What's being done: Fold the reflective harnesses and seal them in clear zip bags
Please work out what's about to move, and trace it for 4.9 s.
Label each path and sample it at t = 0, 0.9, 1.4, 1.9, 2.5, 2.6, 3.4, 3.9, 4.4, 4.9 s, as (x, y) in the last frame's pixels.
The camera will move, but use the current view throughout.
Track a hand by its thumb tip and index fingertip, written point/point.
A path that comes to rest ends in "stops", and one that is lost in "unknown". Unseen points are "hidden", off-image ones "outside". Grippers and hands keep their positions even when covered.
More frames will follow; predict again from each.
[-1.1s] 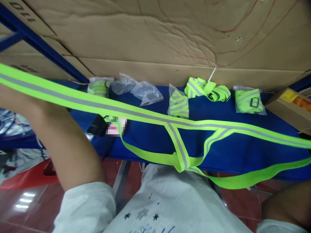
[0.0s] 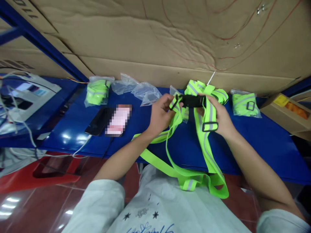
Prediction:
neon green reflective harness: (194, 146) (191, 141) (186, 136) (189, 137) (186, 147) (185, 147) (184, 153) (185, 150) stops
left hand: (185, 104)/(175, 105) (195, 96)/(188, 82) (195, 82)/(185, 55) unknown
right hand: (199, 108)/(200, 100) (212, 75)/(191, 94) (197, 89)/(191, 95) (208, 78)/(198, 92) (191, 112)/(186, 116) (189, 115)/(189, 114) (186, 121)/(187, 118) (191, 114)/(194, 119) (191, 113)/(192, 108) (182, 127)/(181, 116)

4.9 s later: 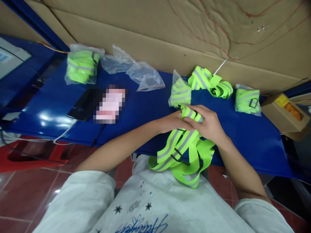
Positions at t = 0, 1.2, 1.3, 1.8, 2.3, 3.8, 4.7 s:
neon green reflective harness: (186, 144) (188, 142) (188, 142) (191, 139) (187, 142) (203, 121) (188, 129)
left hand: (195, 131)/(194, 124) (200, 130)/(195, 134) (199, 132)/(199, 134) (197, 149)/(207, 150) (190, 145)/(194, 140) (192, 125)/(190, 120) (201, 134)/(199, 127)
right hand: (184, 119)/(184, 106) (187, 116)/(185, 106) (185, 119)/(186, 107) (199, 107)/(189, 112) (184, 129)/(182, 112) (237, 92)/(232, 91) (208, 102)/(203, 99)

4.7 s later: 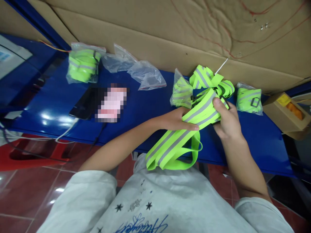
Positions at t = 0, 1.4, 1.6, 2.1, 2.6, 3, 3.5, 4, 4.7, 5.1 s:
neon green reflective harness: (190, 127) (191, 129) (190, 128) (186, 131) (190, 131) (189, 133) (201, 118) (194, 115) (190, 116) (194, 113)
left hand: (203, 133)/(201, 126) (196, 139)/(197, 134) (198, 141)/(200, 132) (198, 137)/(197, 129) (200, 142)/(200, 134) (197, 144)/(202, 139) (199, 141)/(197, 136) (191, 138)/(192, 132) (195, 133)/(195, 128) (201, 129)/(197, 129)
right hand: (210, 101)/(205, 98) (201, 108)/(201, 111) (198, 105)/(195, 109) (185, 125)/(185, 104) (192, 140)/(187, 103) (187, 131)/(185, 105) (202, 113)/(199, 100) (204, 105)/(189, 108) (183, 126)/(189, 100) (189, 115)/(192, 101)

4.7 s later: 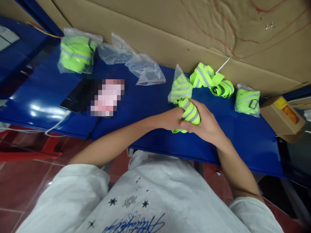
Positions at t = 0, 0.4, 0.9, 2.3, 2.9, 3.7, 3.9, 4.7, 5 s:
neon green reflective harness: (189, 115) (193, 112) (194, 108) (178, 129) (168, 141) (196, 134) (194, 137) (206, 119) (206, 123)
clear zip bag: (146, 70) (146, 70) (146, 70) (155, 92) (163, 116) (173, 116) (174, 117) (169, 123) (166, 122)
left hand: (192, 132)/(193, 127) (199, 128)/(194, 128) (200, 117)/(199, 98) (158, 104)/(160, 82) (158, 124)/(171, 108) (162, 132)/(165, 106) (166, 131)/(170, 109) (175, 140)/(181, 111) (181, 136)/(184, 108)
right hand: (181, 124)/(189, 98) (188, 113)/(192, 99) (200, 106)/(195, 100) (177, 137)/(173, 117) (171, 147)/(161, 133) (194, 142)/(186, 125) (198, 144)/(190, 126) (208, 122)/(202, 115) (207, 123)/(200, 118)

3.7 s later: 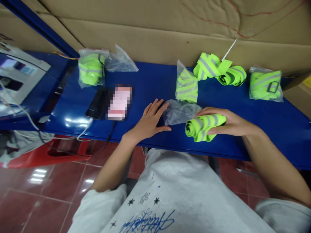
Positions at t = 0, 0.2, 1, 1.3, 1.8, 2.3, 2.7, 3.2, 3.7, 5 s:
neon green reflective harness: (204, 127) (202, 131) (214, 111) (214, 115) (205, 115) (202, 120) (198, 118) (197, 117) (187, 117) (178, 125)
clear zip bag: (180, 113) (181, 113) (176, 119) (172, 119) (170, 115) (173, 116) (174, 117) (177, 118) (176, 119) (183, 122)
left hand: (171, 129)/(170, 104) (173, 128)/(175, 105) (184, 136)/(187, 106) (190, 131)/(190, 102) (187, 127)/(186, 98) (188, 133)/(190, 102) (195, 132)/(192, 105) (193, 132)/(196, 101) (194, 133)/(194, 98) (193, 143)/(209, 102)
right hand: (203, 136)/(193, 119) (208, 138)/(198, 120) (217, 113)/(210, 108) (215, 114)/(208, 111) (202, 115)/(198, 114) (198, 121)/(195, 111) (195, 117)/(193, 110) (191, 115)/(200, 109) (189, 122)/(189, 110) (186, 131)/(179, 132)

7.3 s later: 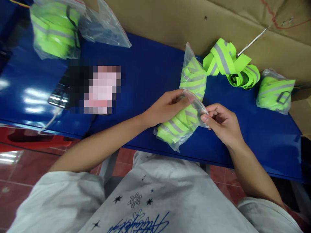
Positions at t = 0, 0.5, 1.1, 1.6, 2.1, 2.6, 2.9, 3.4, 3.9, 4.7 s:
neon green reflective harness: (178, 124) (179, 127) (180, 129) (182, 132) (182, 133) (181, 132) (181, 131) (180, 126) (195, 119) (144, 53)
clear zip bag: (181, 121) (181, 123) (183, 126) (183, 129) (183, 131) (184, 130) (184, 128) (182, 125) (197, 118) (146, 50)
left hand: (199, 100)/(197, 103) (194, 98)/(195, 105) (198, 101)/(194, 106) (200, 107)/(199, 110) (198, 108)/(198, 112) (194, 103)/(198, 107) (194, 102)/(198, 107) (167, 53)/(170, 68) (187, 136)/(200, 98) (138, 33)/(132, 40)
right hand: (201, 116)/(203, 116) (201, 113)/(204, 117) (199, 114)/(203, 116) (198, 115)/(200, 115) (198, 114)/(200, 115) (205, 112)/(210, 125) (204, 114)/(209, 126) (204, 115)/(210, 126) (225, 116)/(219, 123) (219, 118)/(208, 119)

